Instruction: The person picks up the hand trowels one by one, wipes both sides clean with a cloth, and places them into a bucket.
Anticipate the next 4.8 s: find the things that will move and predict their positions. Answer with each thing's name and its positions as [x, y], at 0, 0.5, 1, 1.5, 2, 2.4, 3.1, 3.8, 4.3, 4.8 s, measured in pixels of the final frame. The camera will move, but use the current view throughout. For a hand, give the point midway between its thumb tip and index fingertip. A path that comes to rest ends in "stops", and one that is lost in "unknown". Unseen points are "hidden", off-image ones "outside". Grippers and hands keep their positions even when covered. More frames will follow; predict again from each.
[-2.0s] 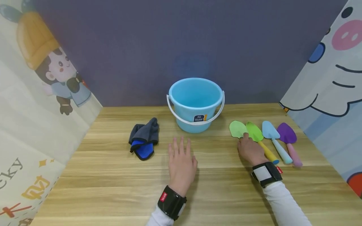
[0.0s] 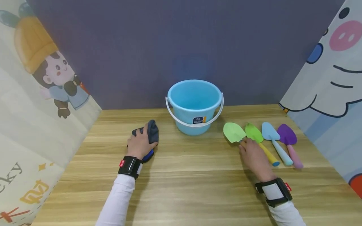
gray and blue cloth: [147, 137] [148, 138] [150, 139] [150, 141] [150, 141] [150, 141] [145, 113] [188, 113] [199, 116] [194, 115]
pale green trowel with wooden handle: [241, 140] [240, 141] [240, 142] [240, 141] [240, 138] [228, 124] [210, 124] [204, 123] [212, 128] [209, 129]
right hand: [244, 146] [245, 145] [243, 147] [245, 145] [246, 142] [234, 130] [216, 129] [206, 128] [210, 131] [209, 132]

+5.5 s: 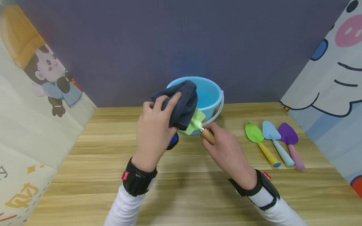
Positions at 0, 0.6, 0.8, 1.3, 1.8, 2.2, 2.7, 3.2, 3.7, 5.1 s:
gray and blue cloth: [176, 107] [160, 98] [163, 97] [204, 119] [199, 116] [195, 113] [186, 107] [174, 104] [163, 100] [210, 119]
pale green trowel with wooden handle: [199, 127] [202, 124] [203, 123] [202, 124] [202, 126] [208, 130] [202, 125] [201, 126] [202, 124] [200, 121]
left hand: [180, 108] [159, 98] [163, 98] [204, 121] [201, 117] [197, 113] [186, 107] [174, 102] [162, 98] [209, 121]
right hand: [205, 133] [208, 131] [209, 130] [210, 133] [211, 135] [209, 133] [208, 131] [207, 131] [208, 130] [215, 131]

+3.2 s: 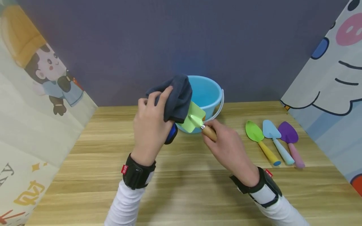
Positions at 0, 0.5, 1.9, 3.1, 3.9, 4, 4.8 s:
gray and blue cloth: [173, 102] [162, 98] [208, 117] [186, 105] [159, 100] [155, 99] [186, 107]
left hand: [173, 101] [160, 97] [207, 120] [187, 105] [159, 96] [156, 95] [183, 107]
right hand: [206, 130] [207, 129] [214, 130] [208, 129] [207, 130] [207, 130] [210, 129]

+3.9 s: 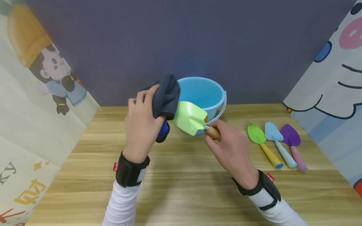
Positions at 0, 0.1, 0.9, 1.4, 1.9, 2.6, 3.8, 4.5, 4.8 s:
gray and blue cloth: [162, 101] [159, 100] [190, 109] [205, 120] [199, 116] [186, 108] [167, 104] [161, 102] [161, 102]
pale green trowel with wooden handle: [203, 126] [203, 126] [207, 125] [203, 125] [206, 129] [204, 126] [201, 129] [203, 88] [199, 97]
left hand: [163, 97] [159, 96] [187, 109] [202, 121] [199, 116] [186, 108] [167, 100] [160, 97] [161, 97]
right hand: [210, 132] [210, 132] [213, 131] [214, 134] [212, 135] [211, 132] [207, 133] [210, 92] [201, 98]

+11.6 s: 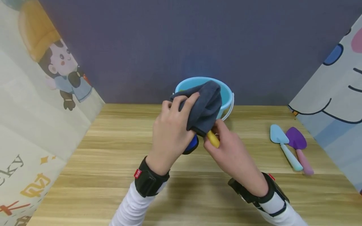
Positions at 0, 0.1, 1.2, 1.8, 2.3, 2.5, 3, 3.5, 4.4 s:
gray and blue cloth: [199, 109] [197, 109] [181, 99] [171, 93] [170, 92] [172, 92] [182, 96] [196, 104] [208, 114]
green trowel with yellow handle: [209, 132] [208, 132] [201, 131] [204, 130] [206, 128] [207, 126] [210, 123] [211, 123] [207, 127]
left hand: [199, 108] [198, 107] [178, 96] [167, 90] [166, 90] [167, 91] [177, 96] [193, 103] [206, 112]
right hand: [209, 133] [208, 134] [203, 136] [207, 135] [208, 132] [210, 130] [212, 127] [213, 126] [206, 131]

